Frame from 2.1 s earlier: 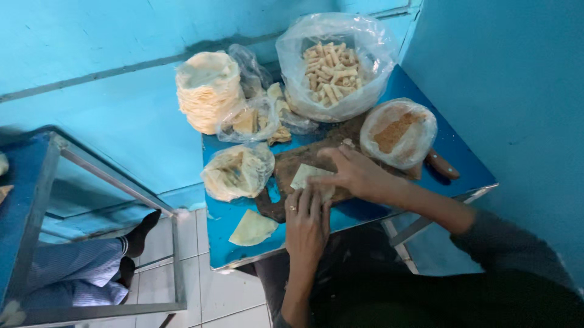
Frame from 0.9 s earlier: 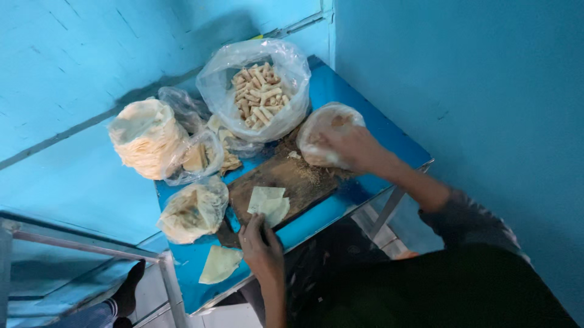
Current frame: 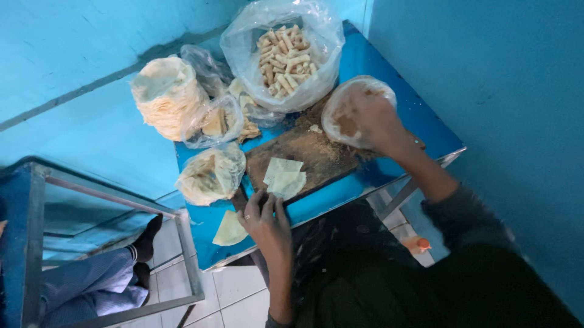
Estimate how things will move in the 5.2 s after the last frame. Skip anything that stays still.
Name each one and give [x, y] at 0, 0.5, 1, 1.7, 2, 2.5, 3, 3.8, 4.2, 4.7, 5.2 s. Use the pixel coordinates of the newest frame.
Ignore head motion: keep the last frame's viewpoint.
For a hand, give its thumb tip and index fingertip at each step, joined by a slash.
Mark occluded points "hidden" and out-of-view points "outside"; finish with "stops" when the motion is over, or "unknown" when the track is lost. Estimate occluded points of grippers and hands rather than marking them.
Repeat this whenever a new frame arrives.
left hand: [278, 201]/[274, 197] [277, 198]/[269, 194] [274, 197]/[267, 193] [274, 202]/[269, 198] [275, 201]/[270, 197] [277, 198]/[274, 197] [282, 193]/[275, 184] [285, 201]/[283, 192] [284, 188]/[278, 189] [282, 193]/[279, 189] [282, 185]/[276, 186]
right hand: [346, 117]/[348, 99] [284, 195]/[281, 186] [337, 125]/[339, 118] [347, 116]/[345, 98] [328, 142]/[334, 121] [293, 181]/[290, 170] [301, 179]/[301, 166] [301, 198]/[293, 183] [289, 181]/[290, 169] [293, 187]/[294, 179] [288, 182]/[289, 174]

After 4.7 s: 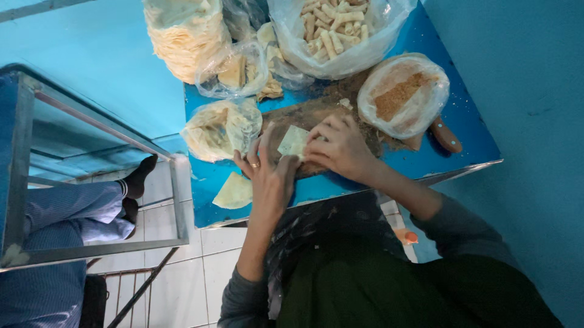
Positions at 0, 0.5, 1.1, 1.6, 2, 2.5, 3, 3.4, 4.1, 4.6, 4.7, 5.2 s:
pale wedge-shaped pastry wrapper: [300, 156] [297, 151] [297, 150] [300, 148] [294, 144] [295, 139] [336, 36] hidden hidden hidden hidden hidden
left hand: [295, 166]/[293, 161] [295, 156]/[289, 156] [293, 154]/[291, 149] [295, 151]/[293, 147] [271, 149]/[262, 132] [269, 148]/[263, 132] [278, 145]/[280, 129] [280, 154]/[274, 149] [282, 160]/[276, 155] [285, 162]/[280, 158] [286, 159]/[280, 156] [288, 157]/[285, 157]
right hand: [308, 161]/[311, 154] [303, 155]/[306, 146] [303, 153]/[303, 144] [302, 148]/[306, 137] [295, 135]/[298, 125] [296, 146]/[299, 134] [342, 41]/[355, 21] [413, 51]/[415, 40] [379, 112]/[374, 95] [337, 124]/[347, 111] [306, 141]/[316, 126] [348, 124]/[338, 112]

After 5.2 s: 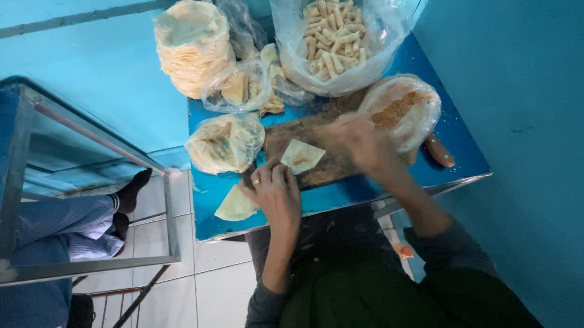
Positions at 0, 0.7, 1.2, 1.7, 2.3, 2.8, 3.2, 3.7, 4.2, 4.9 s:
left hand: [289, 170]/[285, 171] [283, 170]/[282, 157] [282, 168]/[280, 155] [291, 158]/[285, 142] [296, 160]/[290, 151] [296, 159]/[290, 156] [292, 171]/[289, 161] [289, 157]/[280, 150] [287, 160]/[285, 158] [293, 158]/[290, 152]
right hand: [347, 139]/[338, 127] [379, 120]/[389, 109] [303, 164]/[297, 148] [318, 152]/[320, 133] [312, 152]/[316, 130] [309, 157]/[310, 133] [310, 162]/[305, 145] [297, 150]/[300, 138] [302, 157]/[306, 149] [297, 149]/[303, 141]

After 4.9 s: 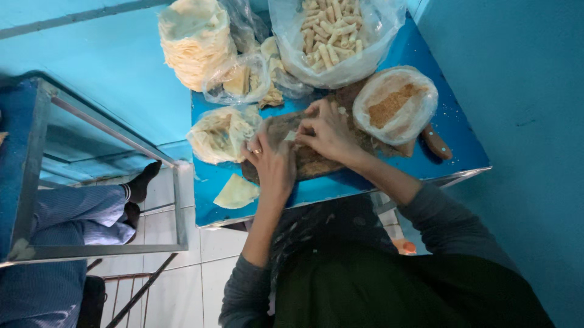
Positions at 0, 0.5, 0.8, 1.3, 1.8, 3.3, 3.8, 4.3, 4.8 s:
pale wedge-shaped pastry wrapper: [292, 138] [293, 137] [294, 135] [288, 136] [289, 134] [289, 149] [285, 150] [287, 145] [287, 144]
left hand: [293, 150]/[290, 144] [287, 145]/[284, 139] [288, 141]/[286, 135] [271, 122]/[267, 105] [237, 163]/[229, 153] [284, 158]/[278, 152] [284, 161]/[282, 154] [281, 149]/[274, 138] [276, 148]/[274, 147]
right hand: [297, 141]/[303, 134] [298, 141]/[304, 135] [300, 137]/[299, 123] [296, 129]/[298, 119] [290, 132]/[287, 126] [292, 147]/[289, 135] [295, 157]/[291, 146] [294, 151]/[296, 143] [291, 147]/[294, 138]

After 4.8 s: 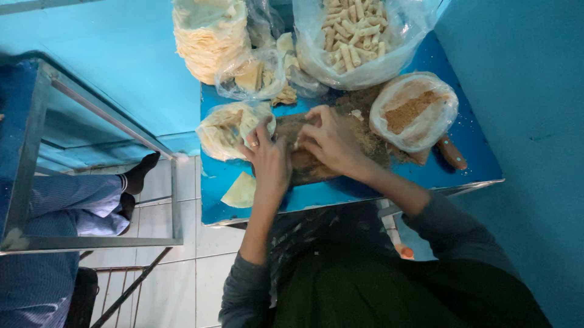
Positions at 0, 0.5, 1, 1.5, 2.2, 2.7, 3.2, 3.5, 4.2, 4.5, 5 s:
pale wedge-shaped pastry wrapper: [297, 144] [292, 140] [312, 167] [363, 44] hidden hidden hidden hidden hidden hidden hidden
pale wedge-shaped pastry wrapper: [239, 192] [239, 192] [239, 192] [250, 190] [311, 163] [306, 169] [325, 163] [375, 150] [407, 146] [339, 176] [319, 161]
left hand: [285, 147]/[284, 145] [263, 153]/[259, 141] [314, 176]/[307, 166] [241, 191]/[226, 184] [254, 191]/[235, 178] [269, 187]/[255, 173] [278, 182]/[266, 169] [263, 185]/[252, 172] [287, 184]/[277, 167] [302, 174]/[306, 166] [293, 172]/[302, 161]
right hand: [302, 146]/[305, 137] [294, 143]/[289, 133] [321, 174]/[313, 156] [356, 63]/[370, 31] [300, 162]/[293, 139] [293, 166]/[287, 148] [316, 165]/[318, 151] [357, 151]/[358, 140] [387, 149]/[390, 137] [317, 161]/[313, 150] [322, 156]/[321, 144]

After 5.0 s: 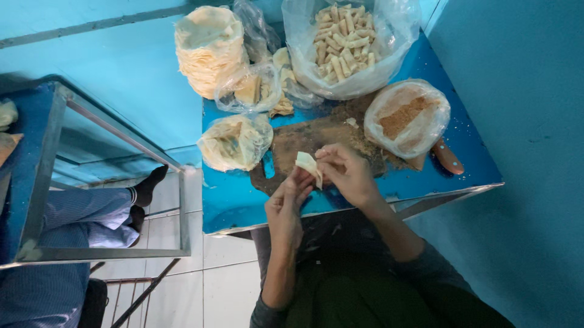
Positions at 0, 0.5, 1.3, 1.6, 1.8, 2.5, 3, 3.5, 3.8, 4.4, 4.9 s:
pale wedge-shaped pastry wrapper: [308, 170] [293, 176] [296, 181] [300, 164] [304, 164] [309, 166] [314, 168] [306, 165] stops
pale wedge-shaped pastry wrapper: [308, 162] [322, 159] [292, 154] stops
left hand: [291, 182]/[300, 171] [284, 181]/[284, 179] [287, 187]/[286, 181] [292, 173]/[281, 164] [294, 170]/[290, 161] [305, 173]/[298, 160] [310, 174]/[304, 160] stops
right hand: [320, 165]/[319, 154] [336, 158]/[341, 147] [311, 183]/[311, 156] [312, 164]/[312, 142] [313, 161]/[313, 141] [297, 145]/[269, 131] [251, 153]/[250, 154] [273, 142]/[267, 152] [340, 145]/[310, 135] [319, 147]/[295, 135] [330, 158]/[303, 150]

